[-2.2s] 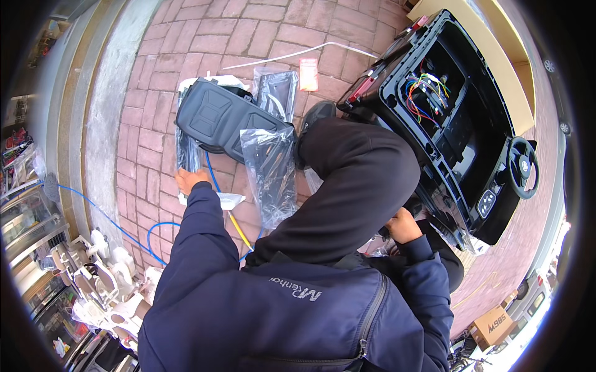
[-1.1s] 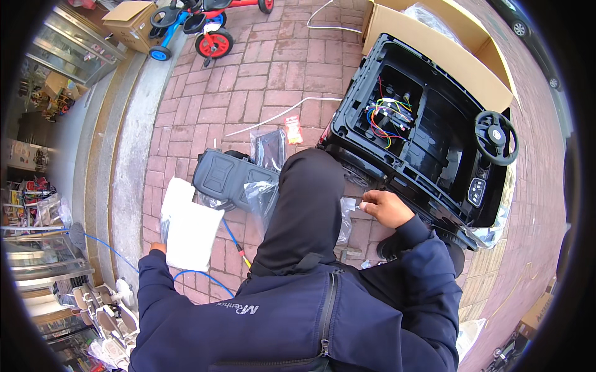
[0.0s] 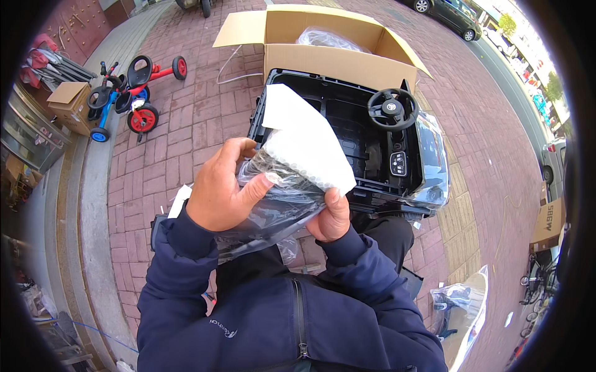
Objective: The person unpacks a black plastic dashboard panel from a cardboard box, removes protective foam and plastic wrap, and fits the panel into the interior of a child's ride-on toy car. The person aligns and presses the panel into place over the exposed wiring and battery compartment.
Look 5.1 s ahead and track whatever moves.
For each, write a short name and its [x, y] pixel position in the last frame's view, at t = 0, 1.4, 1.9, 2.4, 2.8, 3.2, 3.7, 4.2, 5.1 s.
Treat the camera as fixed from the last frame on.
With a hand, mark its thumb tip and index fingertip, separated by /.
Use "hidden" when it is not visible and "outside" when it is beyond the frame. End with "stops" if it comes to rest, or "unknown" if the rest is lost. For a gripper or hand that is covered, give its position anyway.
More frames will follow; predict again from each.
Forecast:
glossy black U-shaped plastic panel: [265, 212] [277, 215] [270, 224] [268, 233] [263, 230] [269, 238] [279, 257] [244, 218] [233, 196]
white bubble-wrap sleeve: [307, 139] [305, 148] [316, 157] [324, 169] [317, 194] [327, 212] [316, 190] [305, 165] [286, 142]
clear plastic bag: [272, 200] [289, 191] [283, 194] [281, 213] [253, 184] [193, 186] [190, 205] [289, 213] [281, 188]
left hand: [269, 168]/[250, 154] [288, 157]/[281, 164] [291, 166]/[287, 162] [293, 170]/[279, 175] [232, 136]/[221, 147] [271, 197]/[267, 178] [296, 252]/[278, 230] [256, 195]/[244, 184] [245, 160]/[238, 165]
right hand: [336, 187]/[309, 153] [299, 200]/[309, 172] [292, 193]/[297, 188] [288, 194]/[297, 182] [303, 268]/[314, 257] [322, 276]/[335, 264] [305, 225]/[312, 209] [339, 163]/[334, 172] [320, 180]/[319, 176]

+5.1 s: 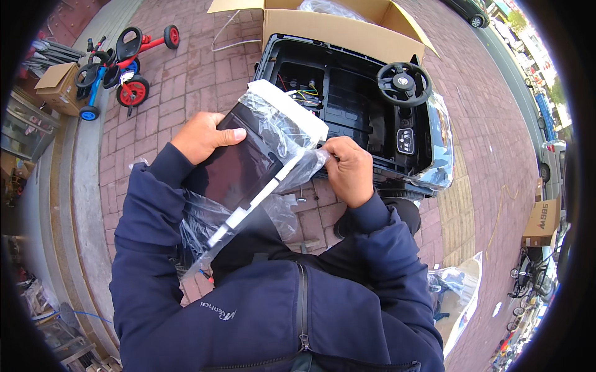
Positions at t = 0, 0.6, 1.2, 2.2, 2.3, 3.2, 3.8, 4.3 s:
glossy black U-shaped plastic panel: [231, 172] [235, 181] [261, 208] [263, 239] [260, 223] [240, 213] [202, 187] [199, 173]
white bubble-wrap sleeve: [291, 112] [291, 118] [303, 132] [300, 158] [309, 187] [306, 167] [271, 140] [298, 180]
clear plastic bag: [284, 163] [287, 173] [308, 182] [306, 217] [300, 219] [290, 206] [266, 191] [261, 194]
left hand: [244, 132]/[236, 137] [247, 138]/[241, 146] [278, 182]/[255, 175] [292, 220]/[253, 201] [287, 217]/[246, 200] [237, 209]/[212, 190] [184, 152]/[190, 155] [208, 101]/[221, 126]
right hand: [327, 155]/[325, 151] [310, 143]/[322, 112] [327, 140]/[325, 142] [306, 161]/[310, 162] [303, 161]/[305, 164] [329, 123]/[328, 133] [303, 138]/[311, 124] [275, 180]/[299, 157]

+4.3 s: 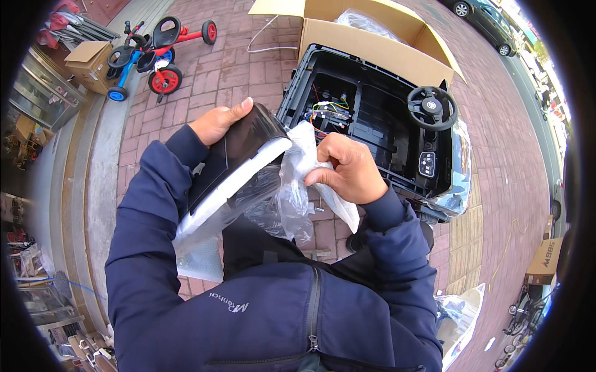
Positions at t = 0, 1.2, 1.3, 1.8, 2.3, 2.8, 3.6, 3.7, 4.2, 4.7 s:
glossy black U-shaped plastic panel: [228, 167] [251, 168] [251, 167] [263, 152] [270, 137] [225, 126] [137, 113] [130, 107] [160, 44] [181, 85]
white bubble-wrap sleeve: [326, 186] [341, 203] [341, 202] [339, 209] [326, 213] [334, 175] [380, 167] [373, 155] [211, 192] [417, 118]
white bubble-wrap sleeve: [198, 260] [206, 250] [206, 250] [203, 252] [201, 254] [199, 256] [201, 218] [205, 198] [242, 209] [290, 220]
clear plastic bag: [289, 195] [296, 202] [296, 201] [300, 192] [290, 199] [284, 144] [344, 82] [372, 53] [97, 172] [478, 97]
left hand: [248, 98]/[255, 125] [267, 165]/[272, 125] [267, 165]/[273, 126] [259, 163]/[254, 135] [268, 140]/[261, 125] [238, 111]/[228, 102] [134, 72]/[119, 76] [120, 54]/[103, 64] [135, 2]/[137, 1] [150, 9]/[150, 25]
right hand: [304, 183]/[330, 165] [323, 176]/[345, 177] [324, 175]/[346, 177] [317, 187]/[346, 185] [320, 213]/[343, 190] [352, 206]/[371, 209] [408, 191]/[402, 186] [405, 169]/[389, 159] [207, 181]/[209, 159] [423, 158]/[396, 141]

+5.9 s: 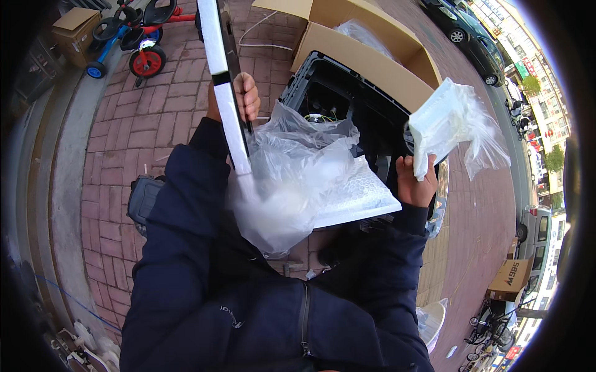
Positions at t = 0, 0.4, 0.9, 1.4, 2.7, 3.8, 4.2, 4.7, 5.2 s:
glossy black U-shaped plastic panel: [228, 84] [238, 75] [245, 69] [240, 75] [243, 86] [238, 100] [252, 99] [262, 102] [249, 101]
white bubble-wrap sleeve: [433, 126] [380, 144] [314, 167] [347, 176] [294, 217] [404, 149] [393, 157] [410, 139] [404, 140]
white bubble-wrap sleeve: [345, 195] [334, 155] [324, 125] [327, 128] [334, 139] [329, 176] [343, 165] [351, 164] [347, 150]
clear plastic bag: [480, 139] [272, 116] [265, 211] [307, 220] [311, 257] [467, 162] [453, 165] [473, 112] [473, 135]
left hand: [223, 70]/[247, 85] [221, 59]/[235, 70] [209, 56]/[222, 64] [205, 58]/[223, 61] [211, 61]/[233, 64] [218, 59]/[236, 82] [227, 68]/[247, 78] [234, 65]/[253, 76] [221, 75]/[237, 81]
right hand: [436, 155]/[419, 156] [322, 175]/[321, 163] [349, 169]/[342, 161] [377, 158]/[380, 154] [334, 196]/[330, 187] [391, 150]/[387, 145] [394, 143]/[390, 136] [398, 136]/[401, 128] [388, 137]/[384, 129]

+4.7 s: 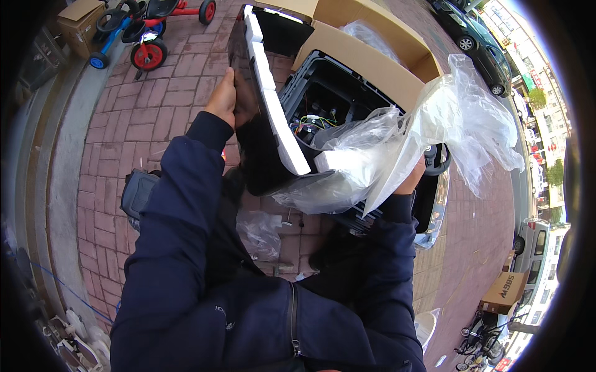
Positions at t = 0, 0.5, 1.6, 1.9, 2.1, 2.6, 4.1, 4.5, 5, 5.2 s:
glossy black U-shaped plastic panel: [256, 102] [245, 100] [236, 87] [275, 73] [275, 78] [271, 98] [333, 144] [319, 162] [317, 160] [306, 158]
white bubble-wrap sleeve: [410, 149] [404, 149] [430, 57] [412, 15] hidden hidden hidden hidden hidden hidden
white bubble-wrap sleeve: [345, 172] [342, 156] [398, 40] [363, 3] [376, 57] [378, 64] hidden hidden hidden hidden
clear plastic bag: [480, 126] [477, 149] [470, 82] [428, 45] hidden hidden hidden hidden hidden hidden
left hand: [228, 63]/[249, 74] [217, 73]/[233, 79] [210, 55]/[236, 71] [248, 49]/[273, 57] [251, 49]/[276, 60] [256, 51]/[273, 75] [297, 123]/[317, 136] [283, 150]/[303, 168] [285, 147]/[303, 136] [288, 122]/[306, 131]
right hand: [398, 145]/[401, 137] [388, 145]/[383, 135] [433, 70]/[423, 68] [399, 35]/[398, 43] [388, 72]/[385, 76] [364, 152]/[355, 135] [363, 167]/[356, 144] [334, 187]/[331, 183] [326, 189]/[324, 167] [313, 182]/[312, 176]

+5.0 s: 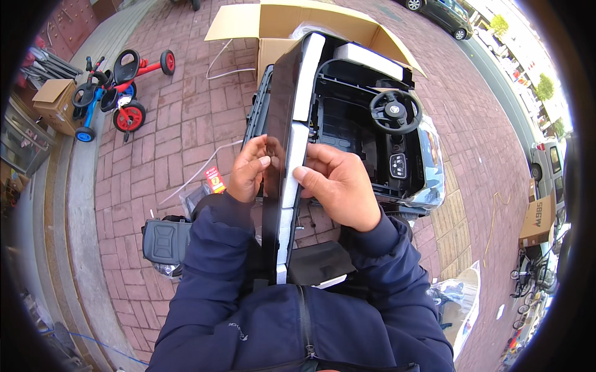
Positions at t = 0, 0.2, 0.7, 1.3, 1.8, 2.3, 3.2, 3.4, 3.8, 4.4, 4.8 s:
glossy black U-shaped plastic panel: [287, 153] [277, 155] [267, 157] [265, 161] [270, 154] [269, 151] [261, 159] [257, 160] [256, 162] [254, 164] [236, 168]
left hand: [260, 153]/[274, 140] [253, 132]/[273, 135] [246, 135]/[270, 138] [246, 140]/[263, 144] [242, 123]/[271, 132] [243, 107]/[271, 117] [229, 108]/[261, 122] [224, 110]/[257, 126] [224, 113]/[258, 127] [225, 119]/[258, 132] [202, 112]/[236, 126]
right hand: [297, 172]/[291, 155] [285, 171]/[286, 167] [273, 160]/[284, 163] [268, 160]/[278, 161] [283, 107]/[282, 113] [274, 111]/[288, 121] [270, 74]/[260, 82] [264, 77]/[267, 98] [325, 57]/[335, 54] [304, 67]/[330, 58] [319, 67]/[336, 52]

